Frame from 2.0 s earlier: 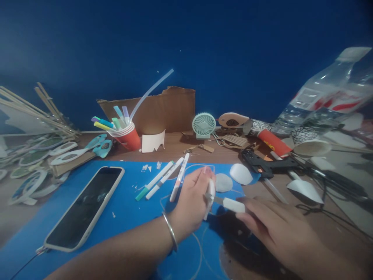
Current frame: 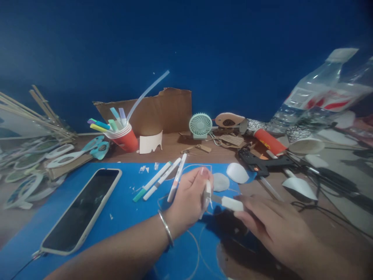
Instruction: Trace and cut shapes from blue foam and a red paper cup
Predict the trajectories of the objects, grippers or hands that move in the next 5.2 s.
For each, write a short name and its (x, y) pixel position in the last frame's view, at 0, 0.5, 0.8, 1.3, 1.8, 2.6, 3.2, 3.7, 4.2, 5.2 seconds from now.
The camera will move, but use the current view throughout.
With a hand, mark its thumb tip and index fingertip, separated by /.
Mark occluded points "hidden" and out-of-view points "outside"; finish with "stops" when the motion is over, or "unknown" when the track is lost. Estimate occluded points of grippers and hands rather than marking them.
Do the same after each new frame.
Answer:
white utility knife: (234, 205) (234, 204) (234, 206) (238, 191) (240, 185) (240, 181) (232, 181) stops
white leaf-shaped foam piece: (207, 194) (208, 195) (209, 198) (203, 191) (198, 191) (215, 182) (210, 172) stops
left hand: (205, 166)/(207, 189) (205, 169)/(210, 190) (207, 170)/(210, 192) (208, 177)/(207, 171) (198, 166)/(216, 179) (214, 168)/(217, 167) (220, 183)/(215, 160) (221, 184)/(215, 162) stops
right hand: (240, 213)/(236, 208) (239, 213)/(235, 206) (240, 214)/(237, 210) (244, 197)/(237, 198) (242, 191)/(242, 201) (246, 190)/(236, 178) (248, 186)/(234, 179) (249, 186)/(233, 179) (250, 186)/(233, 178) (251, 187)/(236, 179)

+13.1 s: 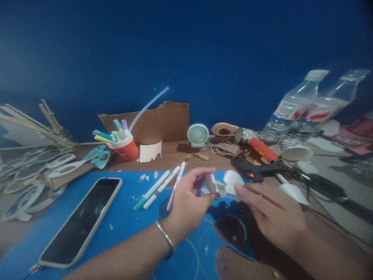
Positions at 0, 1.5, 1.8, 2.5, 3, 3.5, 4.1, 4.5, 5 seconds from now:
white utility knife: (232, 190) (234, 190) (239, 181) (248, 198) (241, 218) (243, 227) (235, 217) (237, 216) (245, 214)
white leaf-shaped foam piece: (211, 184) (212, 187) (211, 183) (220, 195) (220, 200) (219, 198) (218, 195) (221, 197) (221, 199)
left hand: (219, 193)/(213, 171) (219, 195)/(216, 174) (221, 194)/(210, 169) (231, 207)/(226, 185) (231, 209)/(227, 189) (227, 206)/(225, 187) (230, 205)/(224, 185) (233, 211)/(227, 188) (232, 210)/(228, 189)
right hand: (249, 197)/(236, 188) (251, 197)/(238, 186) (251, 190)/(240, 177) (238, 196)/(228, 186) (245, 207)/(228, 195) (246, 213)/(230, 201) (244, 208)/(227, 194) (244, 207)/(227, 191) (242, 207)/(234, 199)

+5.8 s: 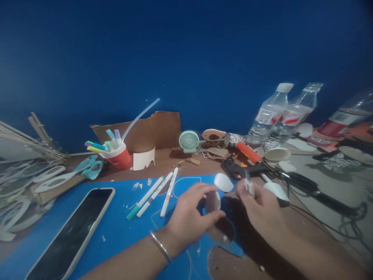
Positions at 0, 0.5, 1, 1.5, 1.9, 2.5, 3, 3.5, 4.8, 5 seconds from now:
white utility knife: (249, 188) (236, 197) (235, 199) (236, 194) (237, 189) (238, 187) (238, 186) (240, 189) (238, 196) (241, 189)
white leaf-shaped foam piece: (213, 202) (211, 203) (211, 205) (210, 205) (213, 203) (211, 193) (213, 193) (205, 198) (207, 208) (213, 203)
left hand: (224, 214)/(220, 190) (220, 213)/(220, 193) (218, 213)/(221, 194) (220, 214)/(219, 195) (222, 213)/(220, 191) (216, 206)/(217, 184) (215, 203)/(213, 181) (195, 185)/(209, 182) (205, 185)/(221, 203) (203, 185)/(213, 191)
right hand: (238, 188)/(241, 199) (225, 200)/(222, 204) (229, 204)/(225, 206) (222, 201)/(221, 204) (224, 194)/(224, 201) (224, 192)/(225, 198) (222, 194)/(224, 192) (226, 197)/(225, 196) (223, 207)/(219, 201) (225, 197)/(229, 201)

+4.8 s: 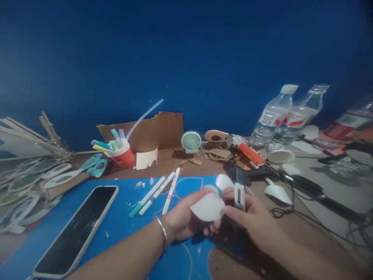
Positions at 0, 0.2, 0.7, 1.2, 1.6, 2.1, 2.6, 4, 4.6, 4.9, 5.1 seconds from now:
white utility knife: (240, 197) (243, 190) (245, 188) (247, 188) (266, 176) (266, 176) (246, 184) (246, 185) (246, 189) (245, 189) (247, 186)
white leaf-shaped foam piece: (208, 208) (215, 203) (218, 198) (218, 198) (235, 175) (236, 175) (218, 191) (219, 189) (213, 187) stops
left hand: (206, 185)/(222, 204) (205, 185)/(215, 192) (222, 213)/(219, 185) (221, 212)/(216, 188) (209, 199)/(205, 179) (210, 199)/(206, 174) (212, 203)/(206, 175) (214, 199)/(212, 181) (206, 191)/(205, 184) (205, 192)/(208, 186) (204, 194)/(211, 189)
right hand: (224, 208)/(220, 202) (226, 198)/(230, 202) (228, 195)/(235, 202) (228, 195)/(235, 201) (247, 177)/(253, 184) (246, 178)/(249, 184) (228, 189)/(234, 196) (229, 188)/(232, 194) (226, 194)/(222, 190) (227, 196)/(224, 186) (233, 189)/(228, 188)

